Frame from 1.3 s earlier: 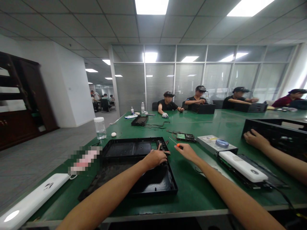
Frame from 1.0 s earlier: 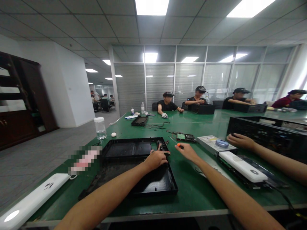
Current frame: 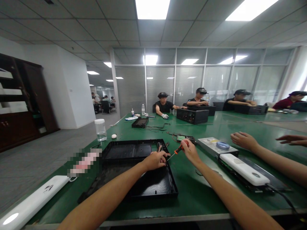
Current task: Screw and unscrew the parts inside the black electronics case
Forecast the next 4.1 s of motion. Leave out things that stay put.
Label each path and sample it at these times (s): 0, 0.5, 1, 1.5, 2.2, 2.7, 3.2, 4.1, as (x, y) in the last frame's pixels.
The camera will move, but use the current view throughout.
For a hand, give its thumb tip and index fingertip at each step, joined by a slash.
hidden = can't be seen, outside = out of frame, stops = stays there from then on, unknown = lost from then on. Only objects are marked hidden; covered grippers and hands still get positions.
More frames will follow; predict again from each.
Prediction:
orange-handled screwdriver: (176, 152) (173, 154) (166, 153) (175, 152) (174, 172) (171, 198) (175, 145) (175, 152)
black case panel with ribbon cables: (134, 151) (134, 151) (134, 151) (134, 151) (134, 150) (135, 148) (137, 161) (132, 174)
black case panel with small circuit board: (133, 181) (133, 181) (133, 181) (133, 181) (133, 181) (133, 179) (144, 143) (144, 150)
left hand: (166, 167)/(168, 159) (165, 166)/(168, 159) (164, 166)/(165, 160) (164, 165)/(170, 159) (155, 160)/(153, 153) (138, 158)/(138, 154) (134, 183)/(130, 178) (144, 154)/(142, 154)
right hand: (183, 142)/(181, 145) (176, 143)/(179, 147) (161, 143)/(168, 143) (181, 140)/(181, 146) (172, 175)/(171, 173) (180, 197)/(174, 194) (173, 153)/(171, 147) (177, 155)/(178, 156)

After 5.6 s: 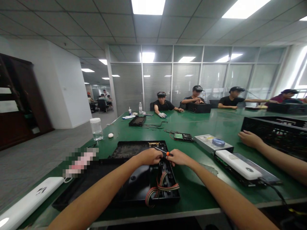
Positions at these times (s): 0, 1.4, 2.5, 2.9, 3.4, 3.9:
orange-handled screwdriver: (167, 154) (171, 153) (163, 152) (163, 152) (166, 151) (175, 136)
right hand: (168, 158)/(172, 165) (176, 145)/(176, 148) (160, 142)/(167, 142) (162, 145)/(165, 143) (168, 143)/(173, 146) (174, 143)/(175, 143)

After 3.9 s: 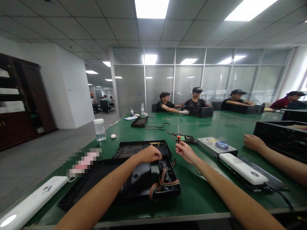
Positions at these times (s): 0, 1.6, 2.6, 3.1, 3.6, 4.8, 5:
orange-handled screwdriver: (178, 138) (167, 149) (173, 152) (177, 148) (180, 146) (175, 153) (175, 154)
black case panel with ribbon cables: (126, 180) (136, 146) (135, 153) stops
black case panel with small circuit board: (142, 150) (134, 167) (136, 184) stops
left hand: (159, 159)/(161, 161) (133, 187)/(131, 185) (144, 163)/(142, 158) (167, 169)/(168, 171) (167, 167)/(166, 169) (166, 168)/(168, 164) (166, 168)/(168, 165)
right hand: (178, 144)/(179, 145) (170, 155)/(164, 152) (170, 155)/(169, 156) (175, 150)/(176, 155) (176, 147)/(177, 152) (179, 143)/(180, 145) (179, 144)/(180, 146)

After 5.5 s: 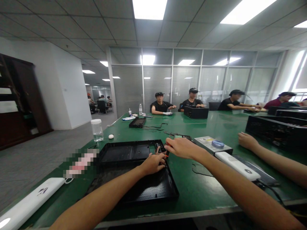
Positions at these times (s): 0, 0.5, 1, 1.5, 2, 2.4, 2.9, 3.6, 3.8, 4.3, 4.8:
orange-handled screwdriver: (167, 155) (169, 154) (181, 140) (181, 139) (179, 209) (176, 194) (174, 172) (172, 152) (170, 156) (177, 153) (169, 154)
black case panel with ribbon cables: (132, 153) (132, 153) (132, 153) (132, 153) (133, 151) (132, 150) (128, 164) (129, 177) (127, 174) (130, 177) (128, 178)
black case panel with small circuit board: (134, 183) (134, 183) (134, 183) (134, 183) (135, 186) (133, 181) (142, 143) (139, 148) stops
left hand: (164, 167)/(166, 162) (164, 167)/(166, 163) (167, 171)/(168, 172) (163, 166)/(162, 161) (142, 162)/(140, 161) (139, 159)/(140, 156) (133, 187)/(136, 184) (134, 206)/(135, 196) (145, 163)/(142, 159) (142, 159)/(145, 154) (150, 156)/(151, 157)
right hand: (167, 147)/(170, 146) (168, 146)/(172, 146) (188, 138)/(189, 142) (176, 144)/(178, 146) (189, 208)/(182, 206) (183, 195)/(178, 195) (171, 157)/(166, 150) (170, 154)/(168, 156) (171, 158)/(168, 153) (178, 155)/(179, 155) (168, 158)/(173, 165)

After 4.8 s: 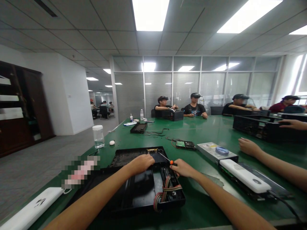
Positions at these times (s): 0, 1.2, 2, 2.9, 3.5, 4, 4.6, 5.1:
orange-handled screwdriver: (171, 162) (175, 155) (175, 159) (163, 156) (175, 157) (177, 143) (183, 220) (183, 208)
left hand: (151, 165)/(152, 166) (164, 169)/(166, 171) (163, 170)/(165, 170) (162, 171)/(163, 171) (161, 171)/(164, 171) (152, 175)/(153, 176) (146, 165)/(141, 165) (142, 164)/(143, 161)
right hand: (170, 167)/(176, 174) (177, 160)/(177, 157) (181, 151)/(182, 155) (160, 147)/(166, 146) (180, 146)/(180, 152) (180, 151)/(178, 150) (182, 212)/(180, 209) (186, 204)/(182, 200)

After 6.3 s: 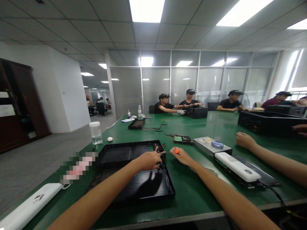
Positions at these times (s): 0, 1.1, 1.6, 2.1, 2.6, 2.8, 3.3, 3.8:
orange-handled screwdriver: (177, 151) (179, 147) (174, 143) (173, 155) (173, 155) (171, 156) (171, 156) (166, 157)
right hand: (172, 151)/(172, 155) (175, 147)/(175, 150) (180, 141)/(180, 142) (177, 146)/(179, 148) (176, 147)/(178, 150) (175, 148)/(177, 151) (175, 149)/(177, 152) (166, 147)/(169, 149)

